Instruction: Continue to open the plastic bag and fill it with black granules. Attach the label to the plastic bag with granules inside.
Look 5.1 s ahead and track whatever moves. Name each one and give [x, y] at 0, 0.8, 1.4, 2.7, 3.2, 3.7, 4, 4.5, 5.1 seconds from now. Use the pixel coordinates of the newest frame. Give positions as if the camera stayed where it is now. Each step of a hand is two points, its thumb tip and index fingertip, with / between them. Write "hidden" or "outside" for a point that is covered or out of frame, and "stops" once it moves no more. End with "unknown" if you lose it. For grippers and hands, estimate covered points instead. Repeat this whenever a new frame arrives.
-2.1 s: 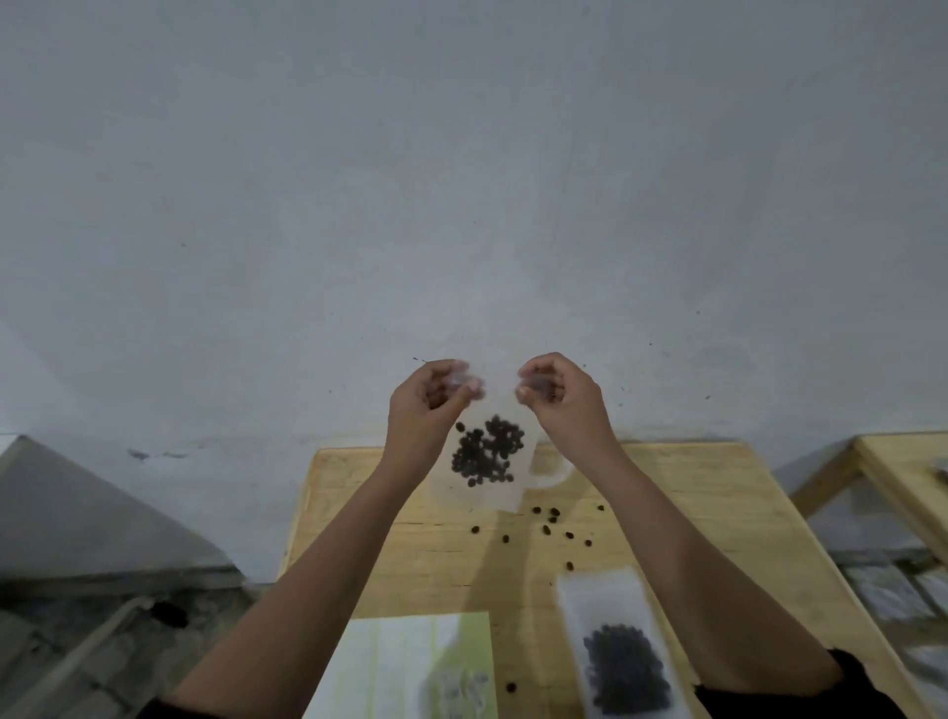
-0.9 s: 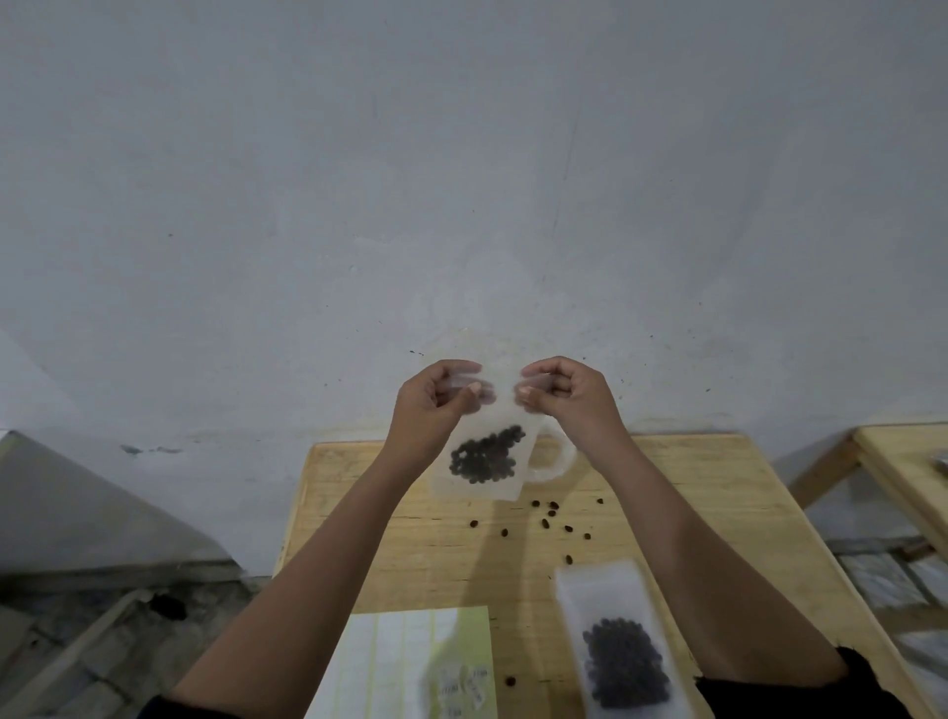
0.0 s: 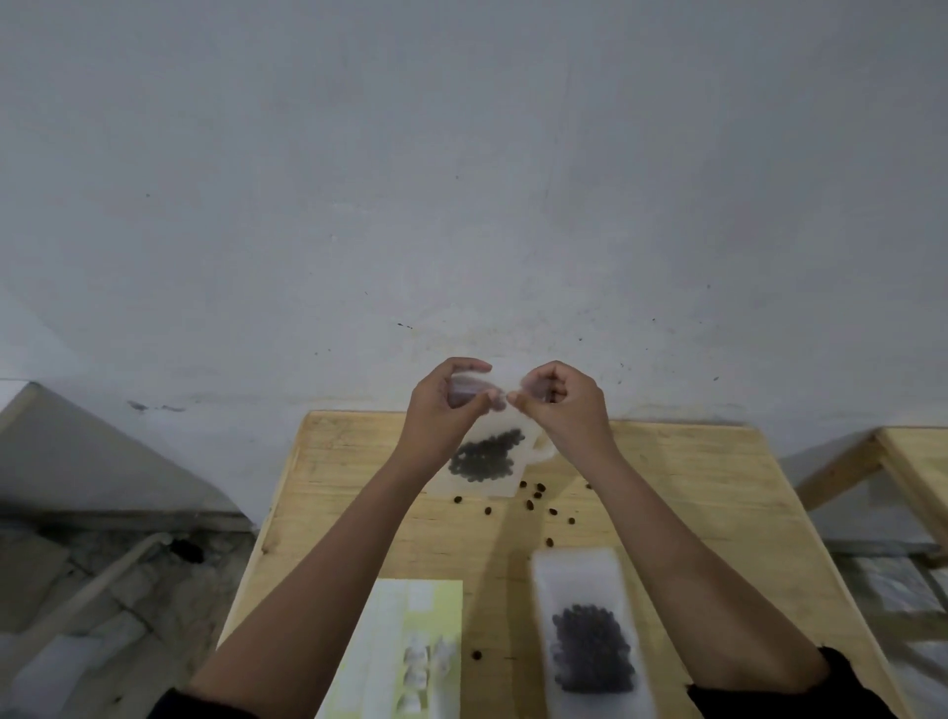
translucent bag of black granules: [486, 440] [496, 499] [403, 576] [356, 565] [389, 503] [396, 478] [392, 474] [383, 460] [368, 432]
small white label: hidden hidden hidden [455, 604] [423, 445] [413, 417] [408, 415] [404, 415] [395, 403]
left hand: [496, 392]/[491, 371] [475, 439]/[454, 394] [419, 546]/[420, 506] [360, 534]/[353, 496] [405, 473]/[396, 428] [408, 450]/[407, 400] [405, 444]/[402, 395] [400, 420]/[395, 389] [378, 397]/[383, 374]
right hand: [507, 393]/[524, 385] [519, 435]/[520, 424] [442, 514]/[450, 501] [458, 592]/[446, 596] [423, 446]/[430, 438] [409, 418]/[420, 414] [406, 416]/[412, 412] [392, 409]/[447, 371] [406, 397]/[420, 361]

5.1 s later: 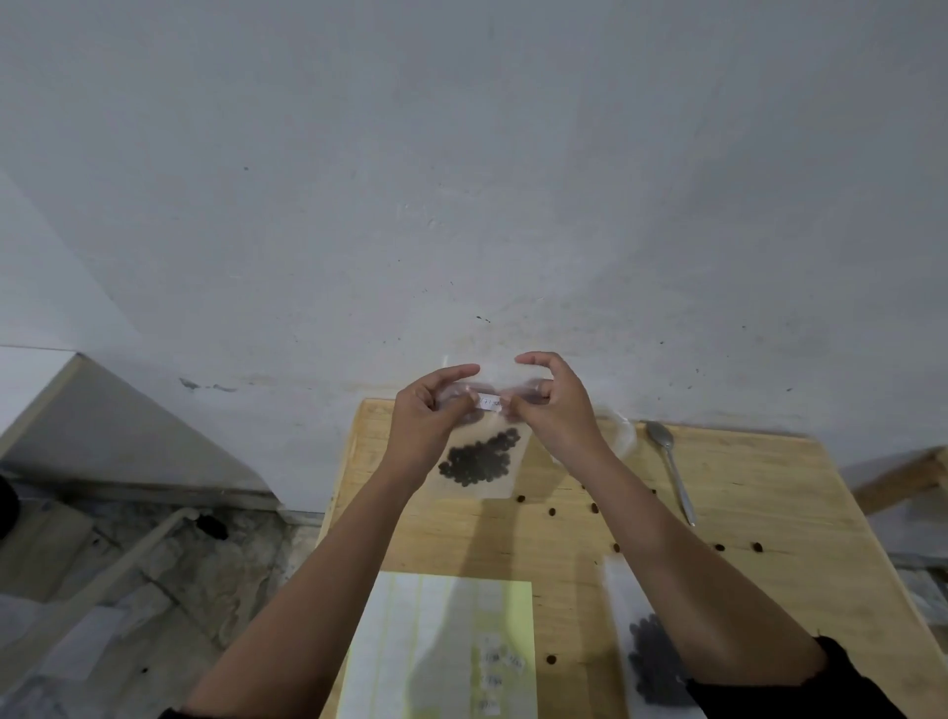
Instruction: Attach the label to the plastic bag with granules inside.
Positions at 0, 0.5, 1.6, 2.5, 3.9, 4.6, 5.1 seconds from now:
translucent bag of black granules: [483, 436] [439, 427] [428, 462] stops
translucent bag of black granules: [647, 646] [647, 646] [647, 646] [618, 586] [541, 555] [542, 519] [522, 493]
small white label: [489, 402] [436, 395] [436, 426] [436, 426] hidden hidden hidden
small white label: hidden hidden hidden hidden [537, 454] [524, 431] [508, 430]
left hand: [476, 396]/[480, 372] [424, 422]/[407, 394] [614, 535]/[600, 497] [587, 536]/[574, 496] [524, 482]/[504, 445] [538, 451]/[533, 413] [501, 432]/[507, 408]
right hand: [501, 396]/[517, 359] [460, 418]/[474, 408] [682, 541]/[691, 519] [639, 546]/[642, 537] [542, 460]/[534, 459] [526, 435]/[533, 429] [512, 429]/[550, 390]

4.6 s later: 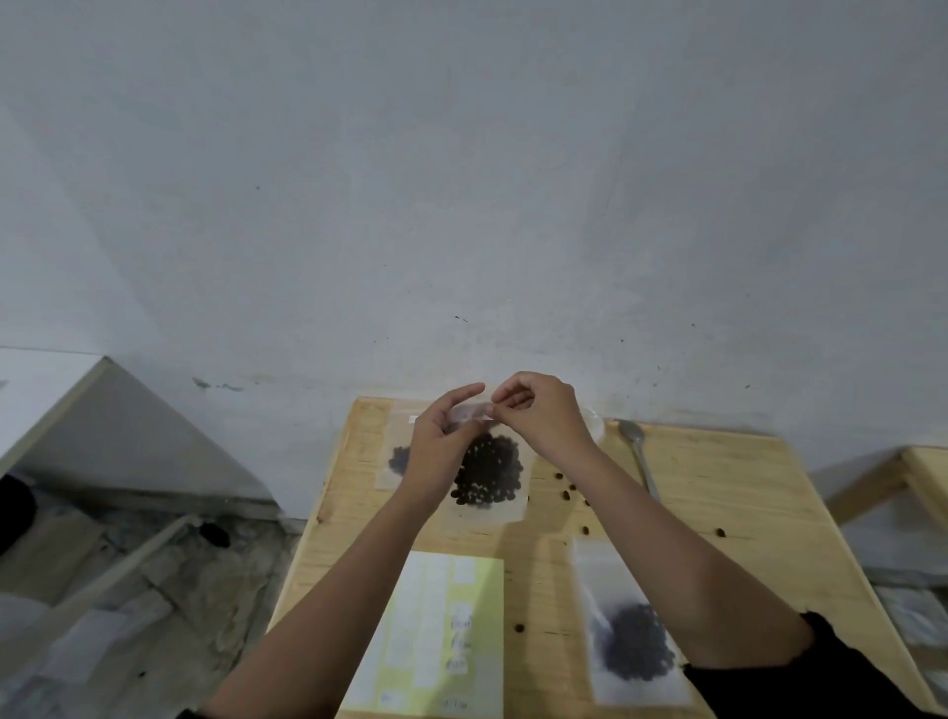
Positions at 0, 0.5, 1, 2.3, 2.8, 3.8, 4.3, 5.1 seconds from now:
translucent bag of black granules: [486, 460] [478, 451] [449, 412] [410, 438] stops
translucent bag of black granules: [630, 627] [630, 627] [630, 627] [626, 617] [643, 611] [360, 586] [385, 554] [451, 472]
small white label: [487, 408] [475, 407] [442, 370] [418, 416] stops
small white label: hidden hidden hidden hidden hidden [465, 613] [485, 550] [451, 422]
left hand: [494, 417]/[489, 385] [465, 404]/[471, 385] [424, 369]/[423, 346] [578, 552]/[570, 557] [621, 574]/[589, 532] [322, 564]/[311, 542] [363, 531]/[362, 501] [447, 446]/[447, 419]
right hand: [486, 406]/[492, 401] [473, 401]/[510, 372] [461, 414]/[482, 390] [647, 568]/[663, 548] [670, 585]/[675, 562] [467, 613]/[448, 608] [483, 538]/[481, 543] [447, 428]/[453, 416]

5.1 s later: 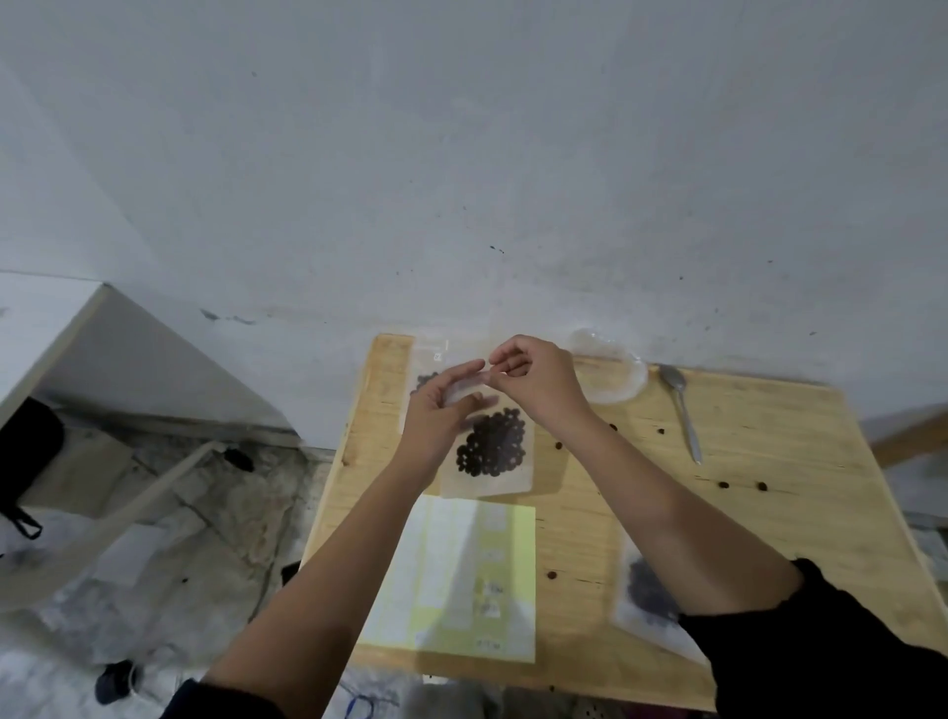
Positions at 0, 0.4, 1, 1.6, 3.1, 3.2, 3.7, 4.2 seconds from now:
translucent bag of black granules: [490, 427] [488, 416] [473, 391] [448, 374] [428, 378] stops
translucent bag of black granules: [652, 593] [652, 593] [652, 593] [652, 593] [695, 569] [704, 564] [571, 520] [359, 582]
small white label: [487, 369] [487, 357] [471, 345] [441, 324] [447, 355] stops
left hand: [485, 396]/[483, 366] [483, 382]/[482, 351] [462, 341]/[463, 327] [422, 333]/[415, 312] [656, 564]/[639, 520] [655, 549]/[640, 509] [536, 478]/[533, 456] [333, 549]/[320, 538]
right hand: [484, 376]/[491, 364] [481, 361]/[490, 353] [465, 338]/[503, 311] [454, 359]/[461, 349] [708, 575]/[720, 565] [709, 561]/[723, 550] [590, 488]/[586, 484] [495, 587]/[476, 570]

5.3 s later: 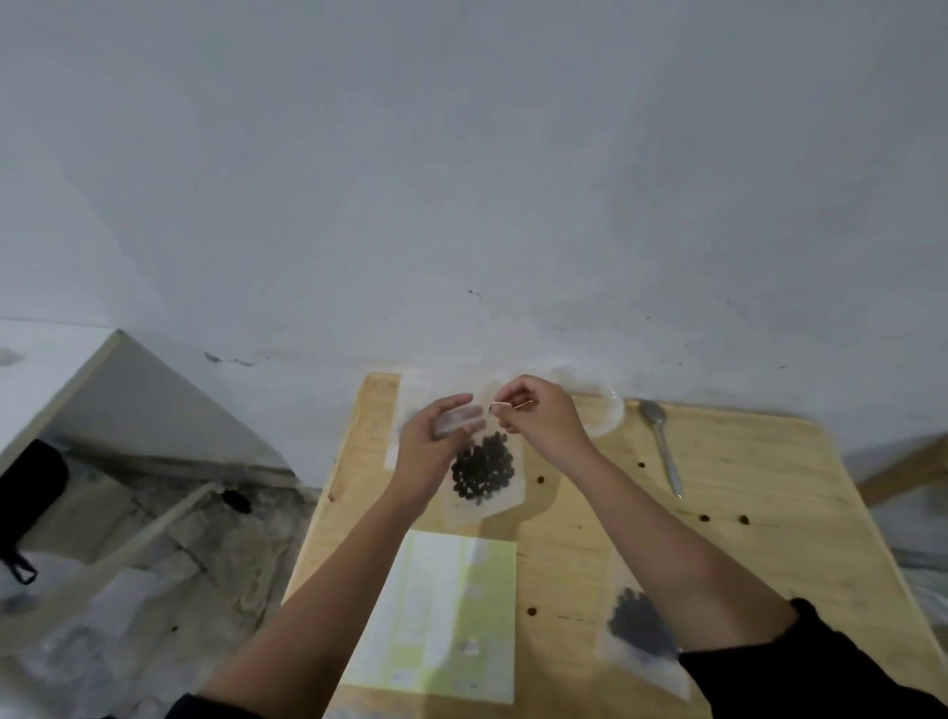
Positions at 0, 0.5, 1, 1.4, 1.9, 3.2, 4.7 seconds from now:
translucent bag of black granules: [483, 452] [489, 446] [475, 437] [464, 434] [437, 418] [418, 418] [418, 418]
translucent bag of black granules: [641, 621] [641, 621] [641, 621] [641, 621] [641, 621] [641, 621] [470, 528]
small white label: [498, 406] [489, 398] [474, 398] [472, 393] [438, 377] [427, 389] [427, 389]
left hand: [479, 427]/[472, 400] [483, 423]/[489, 389] [470, 418]/[474, 385] [460, 387]/[464, 377] [427, 375]/[428, 351] [572, 487]/[568, 454] [439, 506]/[429, 479]
right hand: [493, 406]/[497, 402] [485, 397]/[490, 395] [465, 389]/[517, 363] [472, 386]/[501, 360] [450, 410]/[467, 386] [633, 497]/[648, 477] [532, 540]/[526, 522]

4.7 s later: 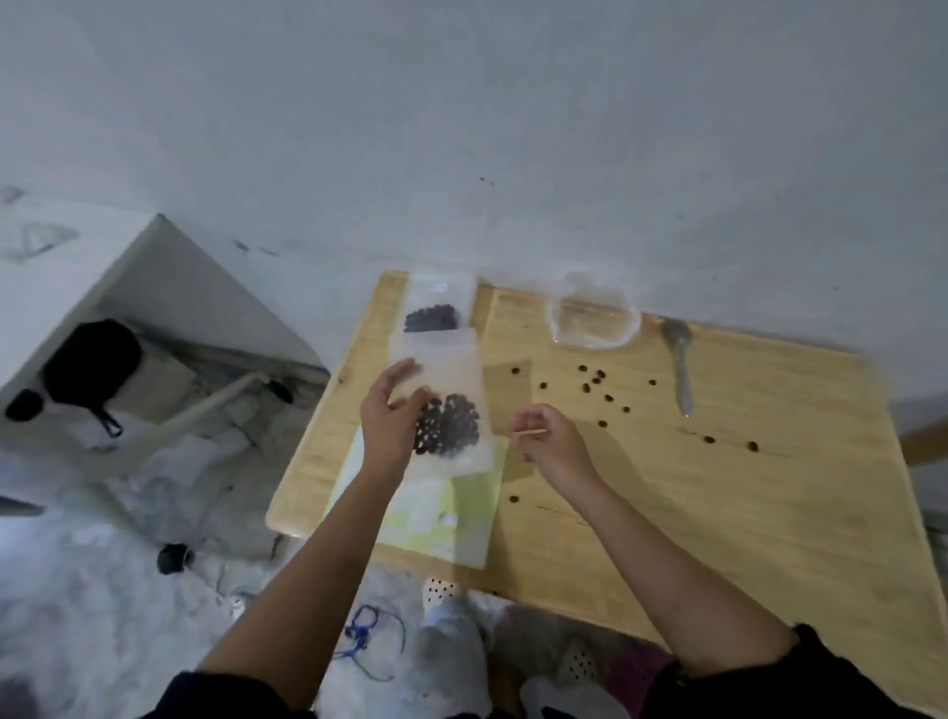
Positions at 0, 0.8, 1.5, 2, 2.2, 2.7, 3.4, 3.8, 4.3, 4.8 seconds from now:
translucent bag of black granules: [444, 408] [369, 438] [445, 327] [429, 318] [423, 313] [407, 305] [395, 292] [390, 301] [404, 297] [402, 284]
small white label: [447, 520] [460, 482] [480, 290] [476, 281] [464, 280] [462, 282] [450, 274] [445, 281] [438, 277] [428, 275]
left hand: [425, 391]/[417, 364] [362, 423]/[353, 393] [458, 326]/[475, 283] [456, 317]/[473, 268] [456, 310]/[462, 269] [454, 279]/[452, 265] [435, 270]/[444, 255] [420, 275]/[436, 263] [420, 319]/[408, 278] [412, 307]/[400, 276]
right hand: [515, 434]/[512, 417] [456, 470]/[459, 476] [478, 285]/[483, 281] [471, 273]/[496, 265] [458, 271]/[507, 260] [463, 280]/[515, 241] [466, 268]/[483, 229] [465, 283]/[490, 234] [465, 307]/[485, 286] [449, 319]/[456, 299]

